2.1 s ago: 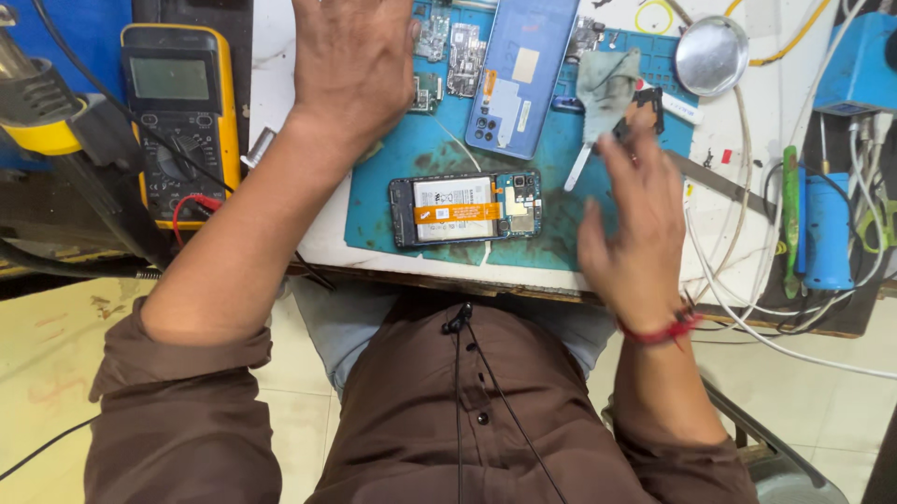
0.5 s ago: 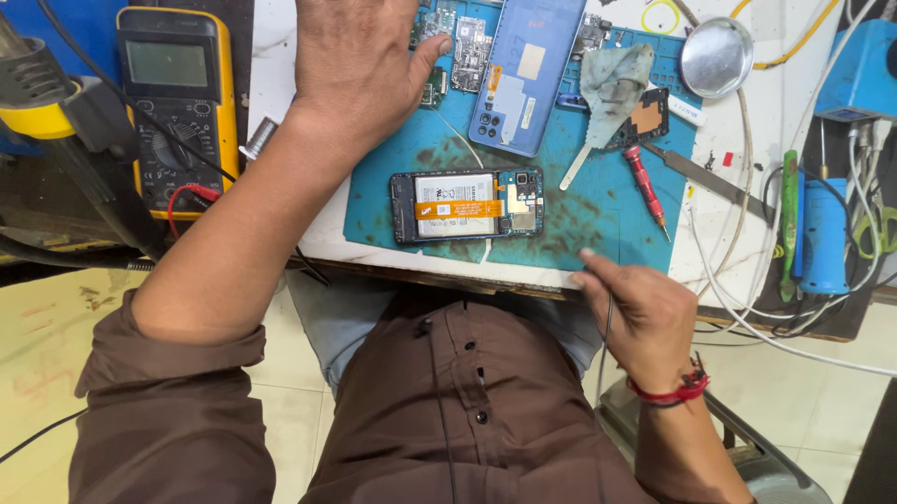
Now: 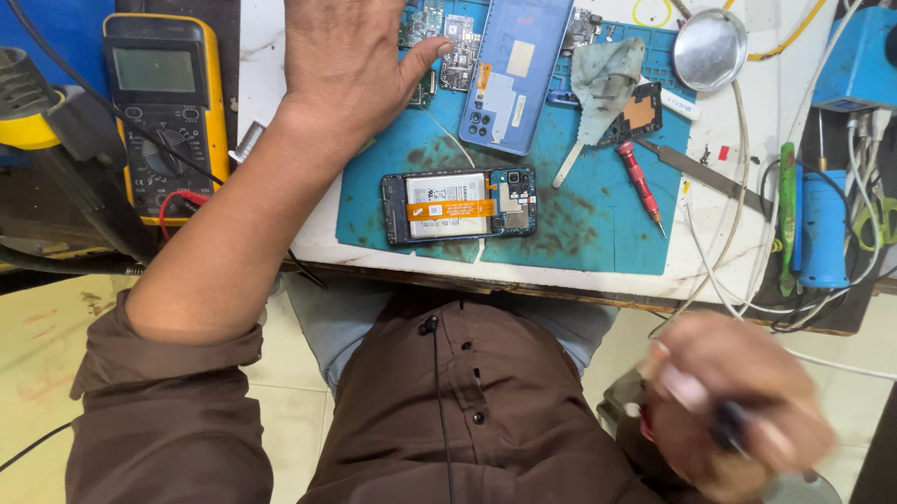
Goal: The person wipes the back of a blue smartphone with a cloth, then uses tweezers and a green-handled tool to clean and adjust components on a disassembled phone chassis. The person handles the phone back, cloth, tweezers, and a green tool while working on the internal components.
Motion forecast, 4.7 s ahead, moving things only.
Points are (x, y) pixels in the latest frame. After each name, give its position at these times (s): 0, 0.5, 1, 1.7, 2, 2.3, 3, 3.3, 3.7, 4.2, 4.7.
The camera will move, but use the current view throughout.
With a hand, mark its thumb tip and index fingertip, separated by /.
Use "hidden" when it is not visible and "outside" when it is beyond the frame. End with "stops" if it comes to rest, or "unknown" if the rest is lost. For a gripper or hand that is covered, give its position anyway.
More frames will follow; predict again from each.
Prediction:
blue phone back cover: (514, 67) (514, 67) (514, 67) (514, 67) (514, 67) (514, 67) (496, 59) (469, 57) (456, 68) (451, 56) (439, 63)
pale green cleaning cloth: (605, 84) (605, 84) (605, 84) (605, 84) (590, 77) (660, 78) (723, 115) (735, 108) (832, 120) (717, 39) (458, 100)
metal tweezers: (569, 161) (569, 161) (569, 161) (569, 161) (562, 182) (600, 158) (631, 172) (630, 167) (687, 163) (662, 88) (634, 3)
right hand: (734, 415)/(732, 381) (735, 448)/(766, 421) (560, 308)/(579, 282) (580, 148)/(630, 120) (579, 120)/(604, 121) (686, 104)/(676, 108) (729, 162)/(732, 144) (786, 163)/(784, 126) (855, 174)/outside (674, 88)/(693, 67) (455, 127)/(454, 109)

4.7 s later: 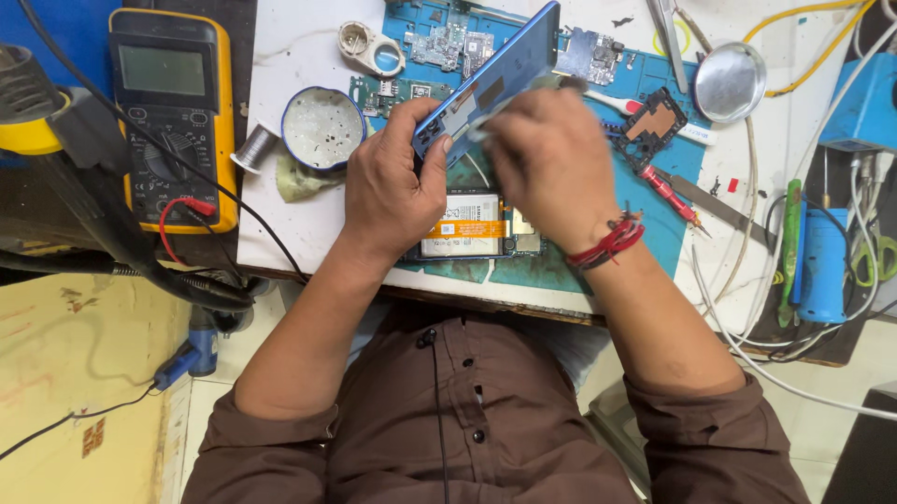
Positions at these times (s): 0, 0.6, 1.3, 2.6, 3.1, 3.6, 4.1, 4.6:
blue phone back cover: (488, 84) (493, 90) (491, 90) (535, 74) (508, 118) (480, 45) (509, 95) (543, 25)
pale green cleaning cloth: (498, 119) (506, 121) (499, 122) (584, 101) (558, 121) (608, 100) (516, 16) outside
left hand: (443, 140)/(436, 111) (447, 142)/(439, 112) (449, 142)/(438, 111) (490, 151)/(473, 129) (493, 29)/(541, 12) outside outside outside
right hand: (491, 145)/(491, 127) (511, 134)/(505, 125) (497, 142)/(497, 137) (574, 105)/(559, 92) (532, 121)/(532, 111) (624, 89)/(624, 83) (538, 53)/(556, 27) (531, 38)/(534, 2)

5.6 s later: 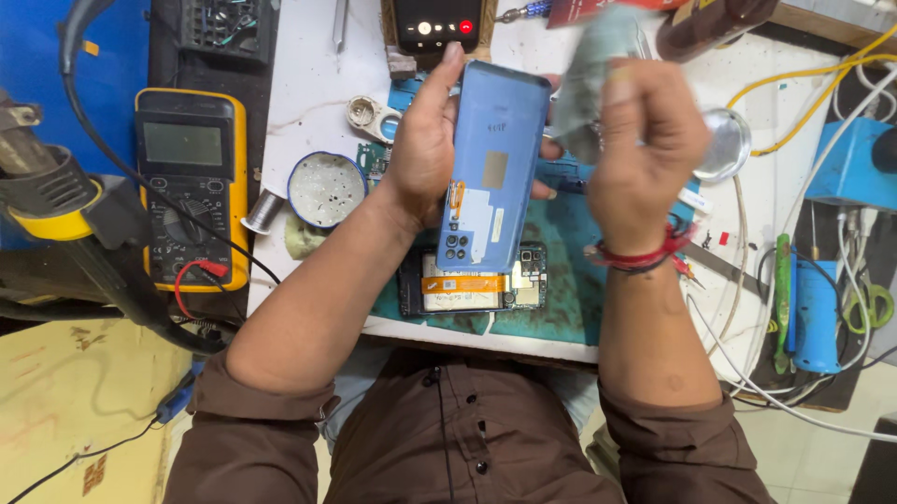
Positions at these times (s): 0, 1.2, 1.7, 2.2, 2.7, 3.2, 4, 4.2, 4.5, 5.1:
blue phone back cover: (492, 168) (486, 178) (485, 211) (485, 188) (481, 198) (485, 193) (480, 171) (472, 138) (468, 119) (430, 94)
pale green cleaning cloth: (596, 77) (534, 94) (534, 90) (627, 65) (529, 91) (538, 95) (548, 82) (620, 62) (516, 114) (467, 144)
left hand: (449, 45)/(549, 77) (488, 69)/(546, 124) (514, 97)/(548, 181) (495, 86)/(559, 133) (503, 96)/(546, 157) (503, 89)/(551, 146) (489, 70)/(545, 126) (436, 41)/(527, 61) (415, 21)/(507, 47) (352, 32)/(454, 21)
right hand: (616, 76)/(607, 74) (560, 120)/(557, 105) (532, 111)/(546, 114) (624, 71)/(602, 64) (539, 115)/(538, 107) (539, 113)/(547, 103) (568, 102)/(571, 88) (597, 85)/(600, 81) (527, 129)/(526, 105) (474, 172)/(472, 161)

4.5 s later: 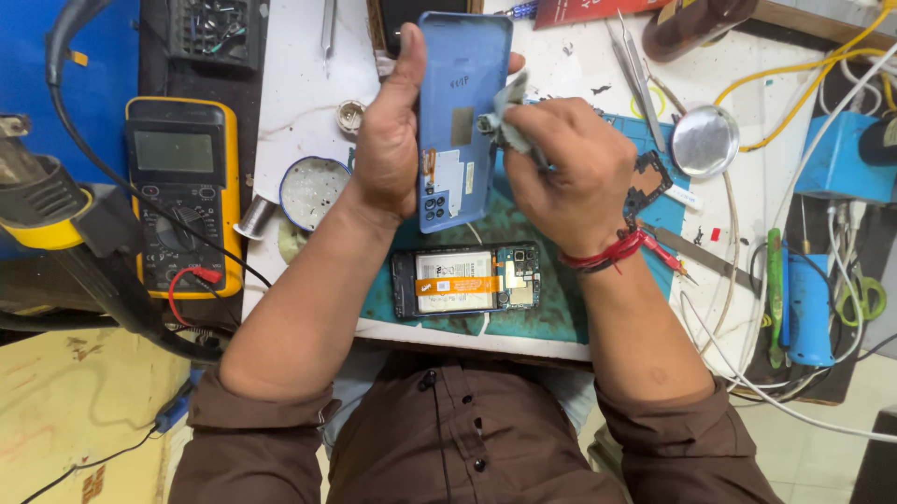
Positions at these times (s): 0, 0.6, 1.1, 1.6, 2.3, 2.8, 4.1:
blue phone back cover: (460, 123) (421, 99) (414, 91) (427, 101) (422, 102) (415, 97) (415, 93)
pale green cleaning cloth: (507, 118) (462, 149) (452, 133) (446, 191) (540, 127) (463, 169) (509, 148)
left hand: (404, 28)/(496, 51) (341, 39)/(444, 26) (331, 49)/(433, 27) (367, 71)/(458, 37) (333, 59)/(442, 31) (336, 62)/(441, 45) (319, 50)/(433, 39)
right hand: (519, 132)/(517, 109) (467, 175)/(465, 164) (460, 151)/(458, 136) (464, 209)/(445, 181) (556, 126)/(544, 133) (471, 185)/(462, 159) (530, 134)/(543, 99)

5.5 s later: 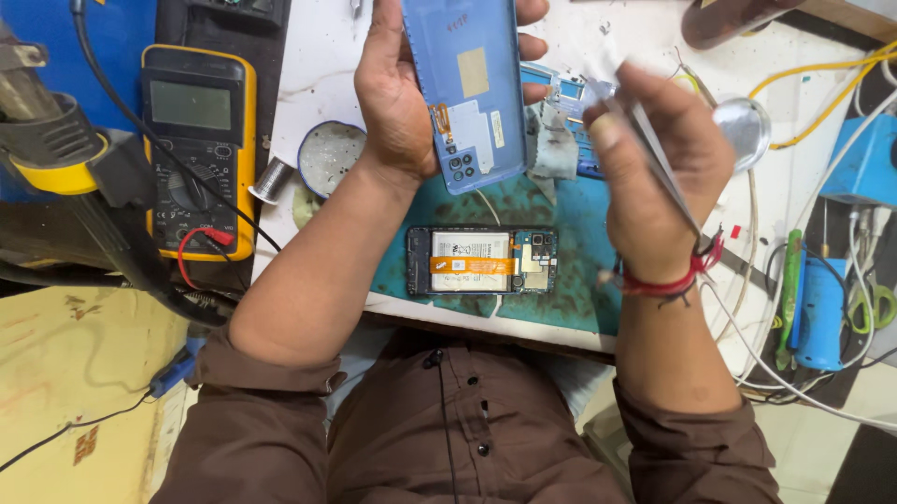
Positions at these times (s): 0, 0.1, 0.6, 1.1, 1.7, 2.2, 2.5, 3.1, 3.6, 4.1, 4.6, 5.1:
blue phone back cover: (468, 77) (467, 78) (465, 81) (467, 78) (463, 84) (483, 167) (456, 205) (444, 209) stops
pale green cleaning cloth: (551, 143) (551, 143) (551, 143) (551, 143) (551, 143) (585, 166) (583, 189) (533, 311) (495, 329) (513, 311) (505, 349) (494, 361)
metal tweezers: (649, 147) (640, 177) (594, 202) (648, 202) (605, 265) (682, 270) (694, 294) (640, 380) (611, 380) (594, 439) (560, 441) (508, 409)
left hand: outside outside (371, 25)/(491, 14) (406, 24)/(493, 11) (383, 19)/(487, 12) (460, 181)/(409, 61) (447, 229)/(383, 139) (509, 336)/(521, 324) (501, 332)/(513, 315) (470, 406)/(469, 356) (487, 402)/(484, 397) (481, 408)/(481, 402)
right hand: (609, 133)/(630, 84) (582, 163)/(596, 127) (552, 182)/(562, 161) (601, 191)/(616, 170) (583, 234)/(597, 221) (652, 236)/(668, 222) (678, 269)/(683, 249) (615, 354)/(624, 340) (593, 370)/(609, 345) (555, 409)/(567, 388) (555, 379)/(554, 353) (514, 399)/(512, 385)

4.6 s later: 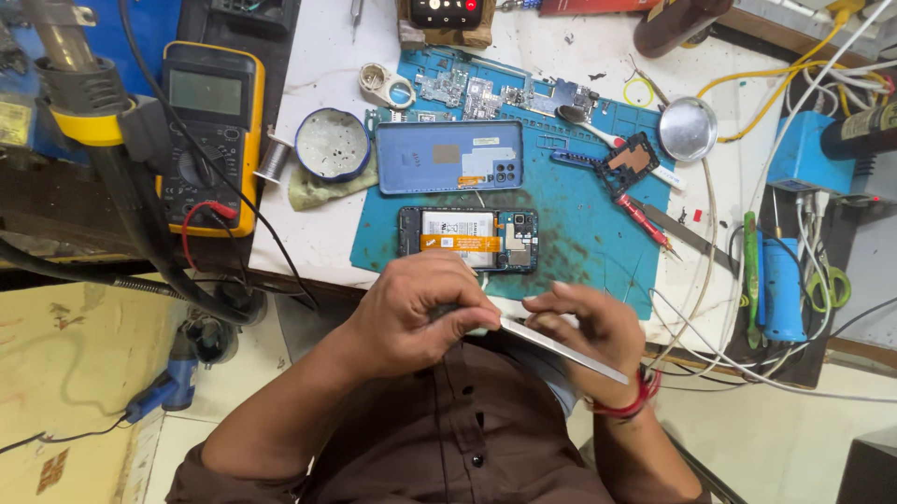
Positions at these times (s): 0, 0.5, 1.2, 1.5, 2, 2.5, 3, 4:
blue phone back cover: (450, 157) (450, 157) (450, 157) (450, 157) (450, 157) (450, 157) (450, 157) (525, 123)
pale green cleaning cloth: (502, 309) (492, 329) (495, 303) (485, 325) (489, 301) (484, 318) (500, 324) (621, 253)
metal tweezers: (558, 347) (510, 341) (505, 325) (512, 324) hidden hidden hidden (637, 269)
left hand: (491, 324)/(487, 322) (485, 341)/(484, 336) (488, 317)/(485, 310) (482, 316)/(483, 309) (480, 306)/(490, 295) (474, 305)/(496, 304) (494, 359)/(489, 309) (528, 128)/(511, 118)
right hand: (549, 321)/(546, 295) (513, 353)/(510, 346) (507, 331)/(517, 318) (520, 325)/(506, 321) (507, 326)/(507, 313) (500, 332)/(504, 322) (499, 346)/(493, 305) (604, 238)/(611, 222)

